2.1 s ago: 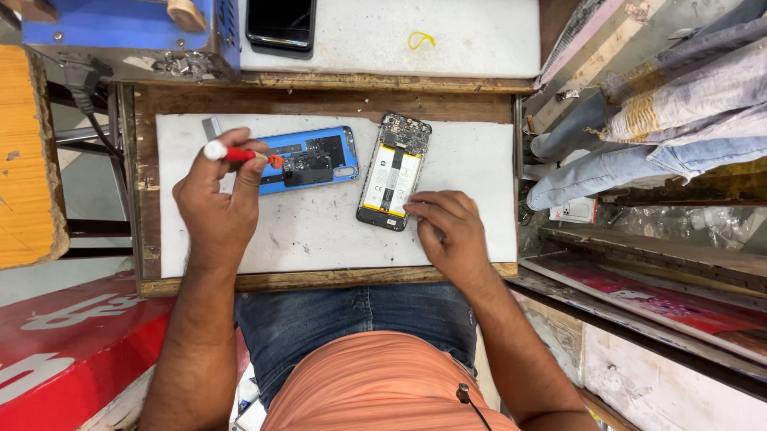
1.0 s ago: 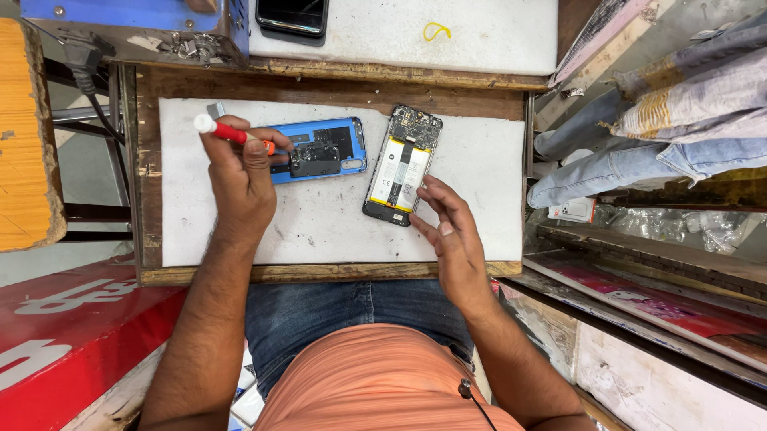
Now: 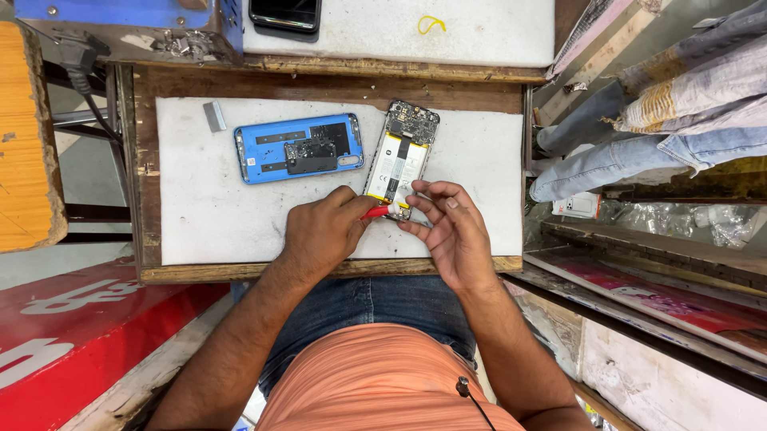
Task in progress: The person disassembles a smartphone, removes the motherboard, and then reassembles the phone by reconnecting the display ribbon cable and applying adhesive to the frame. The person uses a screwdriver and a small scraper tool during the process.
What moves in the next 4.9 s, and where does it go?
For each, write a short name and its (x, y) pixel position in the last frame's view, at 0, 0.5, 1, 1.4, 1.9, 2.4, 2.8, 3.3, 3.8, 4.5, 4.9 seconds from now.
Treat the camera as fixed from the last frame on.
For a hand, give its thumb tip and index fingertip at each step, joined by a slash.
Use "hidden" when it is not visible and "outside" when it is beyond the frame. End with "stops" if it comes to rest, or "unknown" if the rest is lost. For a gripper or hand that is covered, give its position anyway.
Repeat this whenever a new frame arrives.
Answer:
red screwdriver with white cap: (369, 214) (264, 169) (209, 143) (211, 151) stops
small black speaker cover: (342, 180) (295, 148) (280, 152) stops
small charging circuit board: (389, 212) (389, 212) (389, 212) (389, 212) (389, 212) (389, 212) (389, 212) (391, 213) (391, 213) (330, 168) (294, 141)
left hand: (367, 221)/(371, 202) (279, 166)/(267, 150) (216, 165)/(200, 137) (305, 193)/(301, 175) (373, 221)/(369, 203) (378, 220)/(374, 208) (379, 222)/(373, 207) (382, 222)/(379, 205) (383, 212)/(378, 204) (349, 189)/(348, 183) (311, 169)/(303, 164)
right hand: (448, 199)/(432, 189) (421, 211)/(412, 199) (400, 213)/(400, 198) (398, 216)/(399, 202) (396, 216)/(398, 201) (406, 221)/(398, 198) (404, 214)/(401, 201) (415, 210)/(404, 198) (417, 212)/(405, 202) (409, 210)/(403, 200) (432, 206)/(411, 198)

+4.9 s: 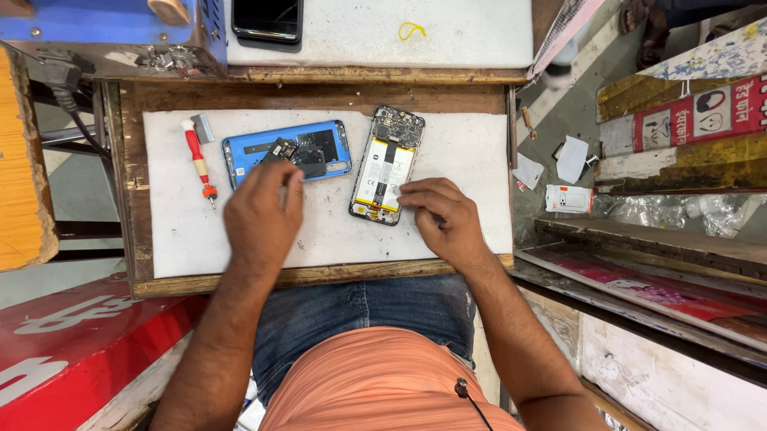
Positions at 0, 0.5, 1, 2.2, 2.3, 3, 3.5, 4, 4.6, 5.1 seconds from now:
opened smartphone body with battery: (387, 165) (400, 165) (405, 181) (409, 198) stops
black phone motherboard: (398, 126) (388, 126) (377, 158) (375, 187) (376, 186) (383, 181) stops
left hand: (302, 176)/(293, 172) (400, 251)/(402, 238) (344, 192)/(343, 175) (347, 194)/(349, 185) (348, 195)/(350, 185) (373, 192)/(369, 172) (372, 196)/(371, 179) stops
right hand: (424, 207)/(402, 200) (406, 203)/(426, 158) (422, 226)/(410, 178) (383, 171)/(364, 157) (387, 170)/(368, 159) (412, 161)/(382, 155) (401, 164)/(384, 145) (390, 170)/(377, 146) (375, 180)/(361, 153) (439, 155)/(410, 133)

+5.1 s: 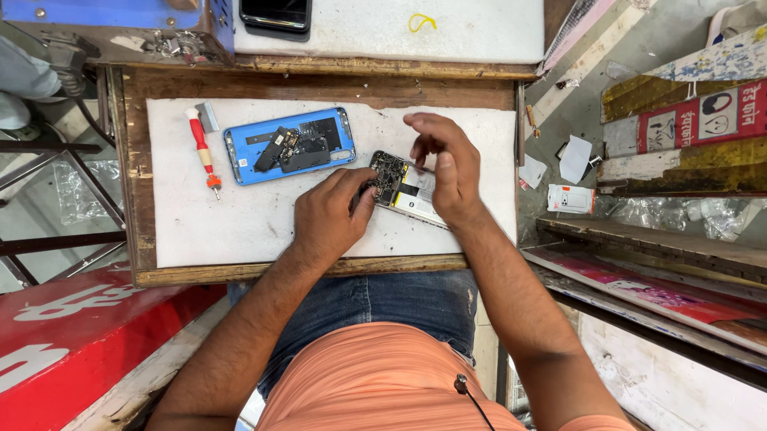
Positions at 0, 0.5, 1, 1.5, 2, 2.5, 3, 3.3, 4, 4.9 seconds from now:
black phone motherboard: (386, 176) (385, 182) (381, 184) (379, 185) (385, 177) (384, 178) (381, 179) (381, 178) (382, 168) (387, 136)
left hand: (374, 192)/(372, 175) (375, 192)/(372, 173) (375, 192)/(371, 176) (374, 191)/(371, 174) (373, 192)/(371, 173) (373, 192)/(370, 174) (371, 191)/(369, 174) (371, 192)/(368, 175) (366, 174)/(366, 160) (376, 152)/(386, 139)
right hand: (445, 150)/(416, 128) (396, 179)/(377, 148) (382, 187)/(367, 154) (382, 188)/(369, 158) (426, 165)/(406, 155) (406, 191)/(391, 172) (399, 190)/(386, 175) (399, 190)/(389, 184) (428, 156)/(420, 150) (431, 152)/(422, 133)

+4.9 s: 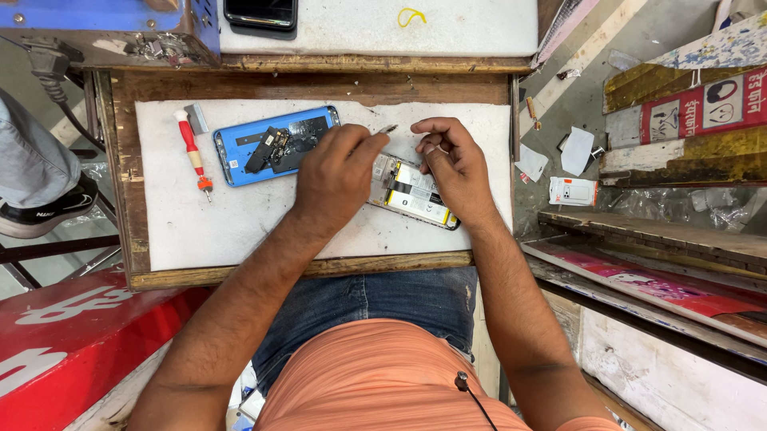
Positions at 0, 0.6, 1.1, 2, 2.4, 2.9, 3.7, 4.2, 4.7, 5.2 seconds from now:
opened smartphone body with battery: (412, 192) (410, 188) (412, 187) (415, 147) (420, 164) (418, 168) (451, 221) (463, 181) (488, 254) (346, 117)
black phone motherboard: (381, 133) (285, 145) (281, 151) stops
left hand: (371, 149)/(381, 136) (271, 155)/(257, 129) (310, 186)/(309, 175) (389, 206)/(378, 163) (369, 184)/(371, 160) (418, 218)/(405, 155) (445, 257)/(446, 203) (454, 233)/(453, 167) (485, 293)/(506, 262) (331, 180)/(339, 113)
right hand: (427, 148)/(417, 129) (424, 160)/(418, 139) (417, 215)/(425, 172) (427, 158)/(424, 140) (472, 149)/(453, 128) (498, 166)/(441, 136) (582, 112)/(586, 77) (475, 138)/(476, 92) (467, 141)/(453, 116) (362, 205)/(333, 210)

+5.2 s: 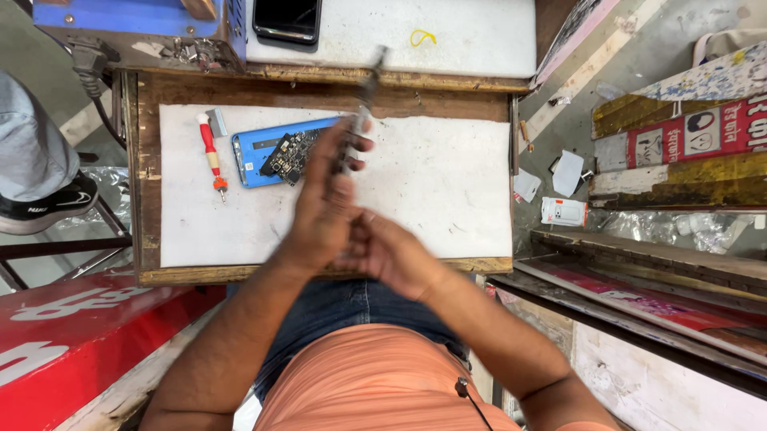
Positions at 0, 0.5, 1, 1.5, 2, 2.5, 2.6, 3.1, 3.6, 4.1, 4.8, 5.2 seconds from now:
opened smartphone body with battery: (357, 126) (300, 154) (344, 172) (324, 180) (320, 178) (379, 205) (402, 205) (394, 205) stops
left hand: (343, 183)/(351, 122) (280, 194)/(303, 140) (323, 210)/(340, 169) (296, 196)/(325, 167) (294, 195)/(325, 167) (376, 240)/(374, 191) (396, 244)/(401, 200) (368, 234)/(365, 200) (386, 240)/(398, 201) (310, 207)/(301, 179) (367, 244)/(375, 194) (367, 243)/(372, 195)
right hand: (366, 213)/(336, 218) (415, 191)/(382, 186) (487, 145)/(485, 123) (362, 234)/(340, 218) (445, 163)/(417, 157) (510, 137)/(499, 130) (516, 138)/(506, 128) (503, 141)/(496, 131) (493, 142)/(487, 130) (485, 144)/(479, 135) (484, 146)/(482, 135) (478, 148)/(474, 138)

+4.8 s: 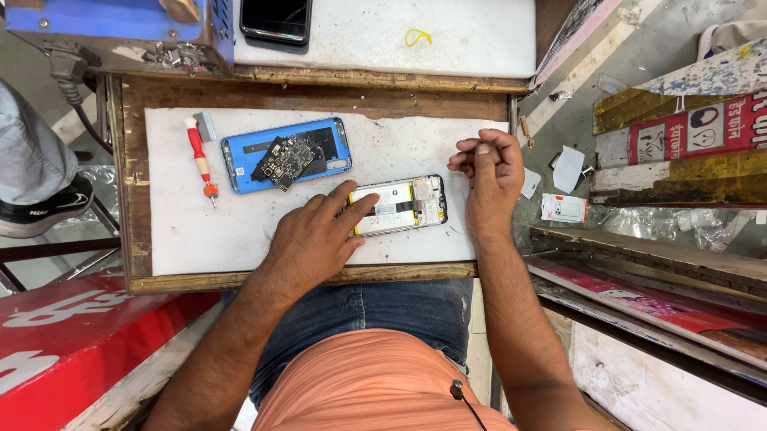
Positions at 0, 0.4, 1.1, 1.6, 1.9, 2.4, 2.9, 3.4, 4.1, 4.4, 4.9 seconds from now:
opened smartphone body with battery: (391, 206) (391, 206) (391, 206) (398, 190) (395, 176) (395, 175) (437, 197) (409, 198) (423, 201) (428, 201) (407, 211)
left hand: (364, 246)/(371, 197) (364, 245)/(368, 197) (365, 242)/(364, 194) (362, 212)/(353, 184) (357, 195)/(349, 176) (351, 193)/(346, 180) (383, 211)/(386, 205) (365, 215)/(365, 198) (443, 161)/(445, 132) (418, 146)/(434, 121) (437, 135)/(441, 94)
right hand: (482, 146)/(481, 135) (476, 148)/(473, 139) (459, 152)/(451, 144) (463, 151)/(446, 147) (448, 157)/(439, 148) (437, 166)/(438, 148) (485, 179)/(488, 160) (413, 197)/(404, 186) (448, 157)/(457, 112) (436, 176)/(409, 130) (460, 169)/(393, 132)

